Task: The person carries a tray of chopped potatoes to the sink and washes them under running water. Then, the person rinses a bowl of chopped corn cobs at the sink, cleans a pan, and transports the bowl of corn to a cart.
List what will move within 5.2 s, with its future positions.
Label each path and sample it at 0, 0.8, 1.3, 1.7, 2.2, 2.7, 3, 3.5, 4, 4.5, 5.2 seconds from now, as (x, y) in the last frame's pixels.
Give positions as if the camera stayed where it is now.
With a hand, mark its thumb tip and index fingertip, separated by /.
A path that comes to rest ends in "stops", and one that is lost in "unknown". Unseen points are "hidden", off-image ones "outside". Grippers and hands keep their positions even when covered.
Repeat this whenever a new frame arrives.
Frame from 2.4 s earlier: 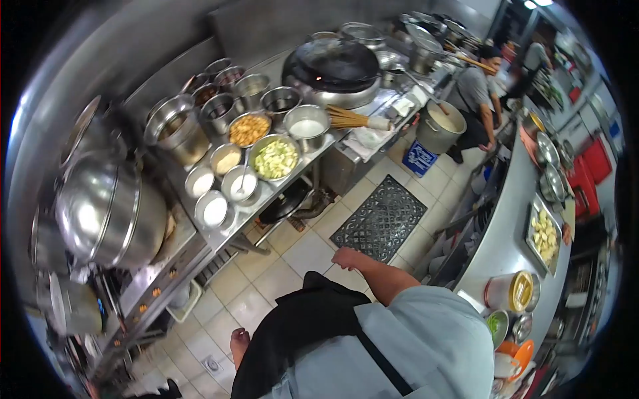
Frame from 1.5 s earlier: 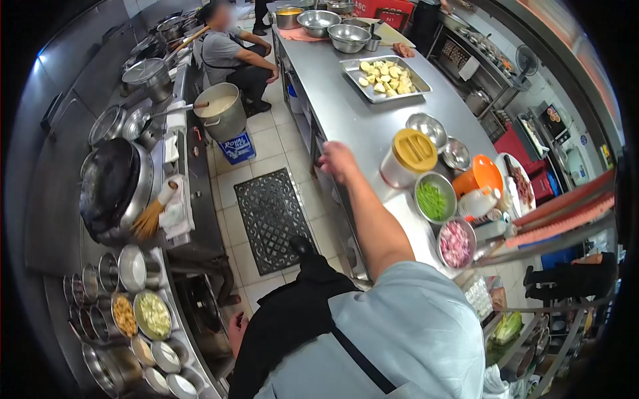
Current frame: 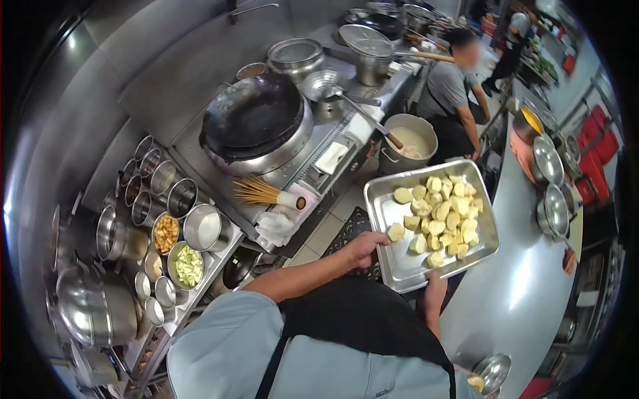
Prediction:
metal tray of chopped potatoes: (431, 223) (286, 144) (246, 206) (231, 329) outside outside outside outside outside outside outside
left hand: (389, 240)/(397, 238) (273, 188)/(276, 182) (270, 256)/(263, 248) (274, 375)/(264, 364) outside outside outside outside outside outside outside
right hand: (428, 276)/(430, 266) (387, 140)/(388, 135) (339, 129)/(336, 129) (276, 250)/(271, 253) (252, 382)/(250, 379) outside outside unknown

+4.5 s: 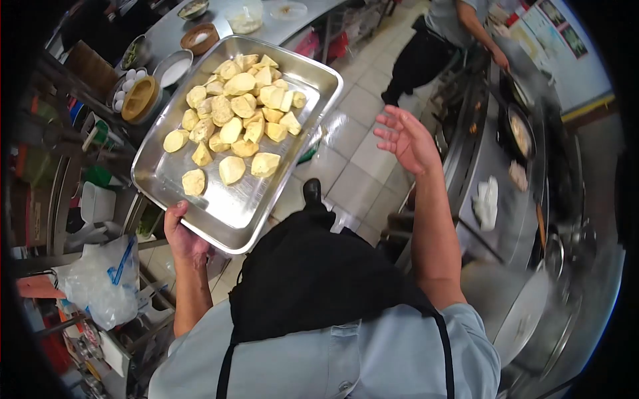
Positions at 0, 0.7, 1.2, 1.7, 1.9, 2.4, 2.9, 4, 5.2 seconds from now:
metal tray of chopped potatoes: (236, 142) (233, 79) (257, 45) outside outside (415, 1) (463, 25) (477, 99) (485, 87)
white faucet handle: hidden hidden hidden hidden hidden (516, 74) (516, 74) (516, 105) (515, 109)
left hand: (180, 207)/(187, 198) (176, 150)/(184, 148) (200, 88)/(212, 82) (286, 1)/(292, 4) outside outside (442, 13)/(445, 20) (462, 90)/(459, 95) (498, 86)/(499, 95)
right hand: (402, 114)/(386, 110) (368, 160)/(369, 162) (355, 64)/(359, 64) (384, 83)/(386, 87) (395, 95)/(396, 99) (430, 52)/(426, 55) (471, 43)/(469, 45) (518, 107)/(514, 109) (493, 84)/(496, 92)

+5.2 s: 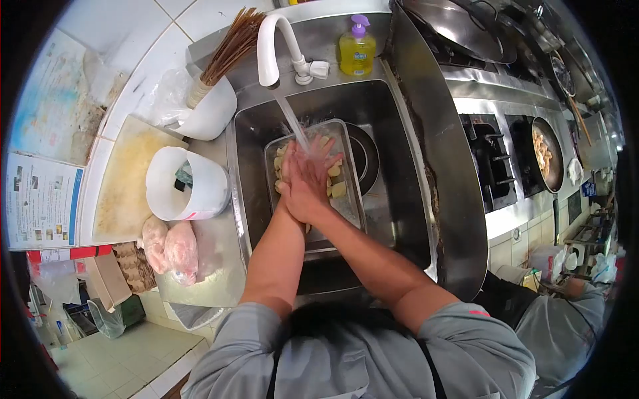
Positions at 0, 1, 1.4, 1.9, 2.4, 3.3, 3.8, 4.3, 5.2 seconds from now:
left hand: (296, 146)/(313, 131) (287, 194)/(279, 196) (283, 177)/(282, 187) (280, 179)/(279, 188) (312, 193)/(307, 170) (326, 174)/(318, 158) (333, 158)/(325, 141) (328, 147)/(315, 137) (328, 189)/(321, 173)
right hand: (293, 159)/(306, 140) (363, 177)/(375, 171) (365, 154)/(386, 150) (337, 177)/(347, 149) (321, 181)/(319, 166) (354, 181)/(361, 175) (354, 182)/(361, 177) (356, 184)/(363, 175) (353, 178)/(361, 171)

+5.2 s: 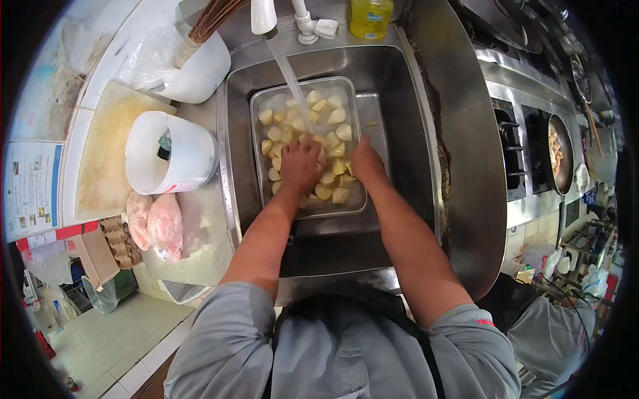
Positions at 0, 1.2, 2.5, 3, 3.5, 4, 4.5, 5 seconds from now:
left hand: (327, 160)/(321, 142) (323, 118)/(314, 114) (352, 157)/(349, 143) (311, 171)/(297, 148) (310, 150)/(299, 141) (351, 190)/(348, 168) (339, 140)/(335, 126) (336, 128)/(327, 108)
right hand: (355, 150)/(365, 143) (357, 156)/(368, 148) (356, 150)/(368, 144) (354, 153)/(365, 142) (360, 153)/(368, 144) (359, 154)/(369, 148) (361, 158)/(370, 151) (364, 161)/(371, 154)

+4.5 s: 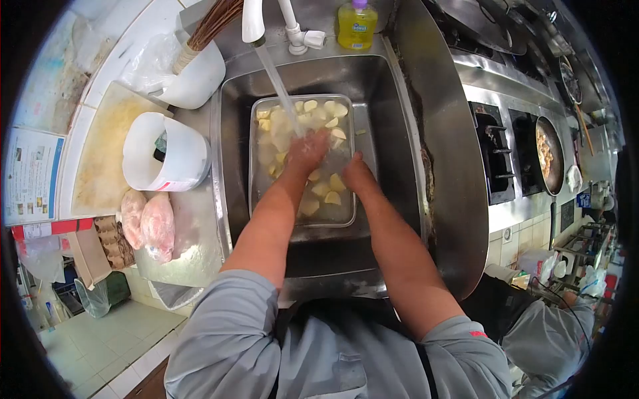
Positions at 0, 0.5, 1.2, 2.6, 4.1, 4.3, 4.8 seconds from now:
metal tray of chopped potatoes: (303, 161) (303, 161) (304, 160) (296, 158) (309, 169) (303, 177) (291, 230)
left hand: (327, 147)/(324, 135) (324, 135)/(315, 116) (315, 186)/(310, 159) (297, 211)/(303, 202) (283, 229)/(283, 213) (281, 246)/(279, 223) (264, 312)/(263, 280)
right hand: (348, 165)/(358, 158) (351, 167)/(358, 161) (352, 164)/(359, 158) (275, 182)/(270, 172) (362, 145)/(361, 133) (363, 144)/(363, 130) (367, 173)/(365, 154)

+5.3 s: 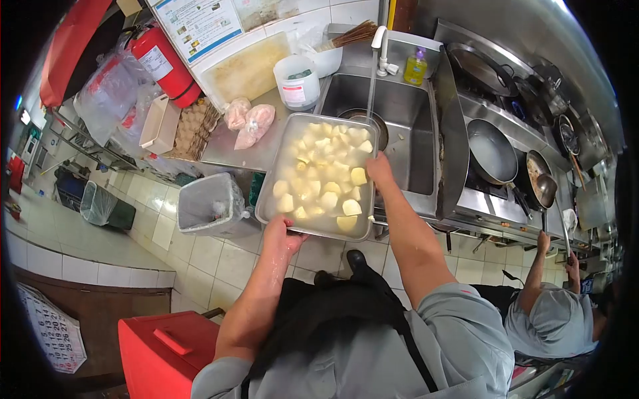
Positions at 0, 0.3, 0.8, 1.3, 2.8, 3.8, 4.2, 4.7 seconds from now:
metal tray of chopped potatoes: (319, 176) (315, 180) (319, 183) (321, 183) (320, 176) (331, 165) (317, 172) (303, 177)
left hand: (292, 219)/(295, 206) (288, 229)/(292, 219) (294, 234)/(294, 222) (296, 235)/(295, 225) (297, 214)/(296, 207) (306, 196)/(292, 196) (293, 202)/(288, 196) (254, 210)/(263, 203)
right hand: (369, 157)/(372, 154) (357, 173)/(368, 151) (345, 156)/(348, 128) (328, 160)/(325, 133) (320, 158)/(321, 132) unknown

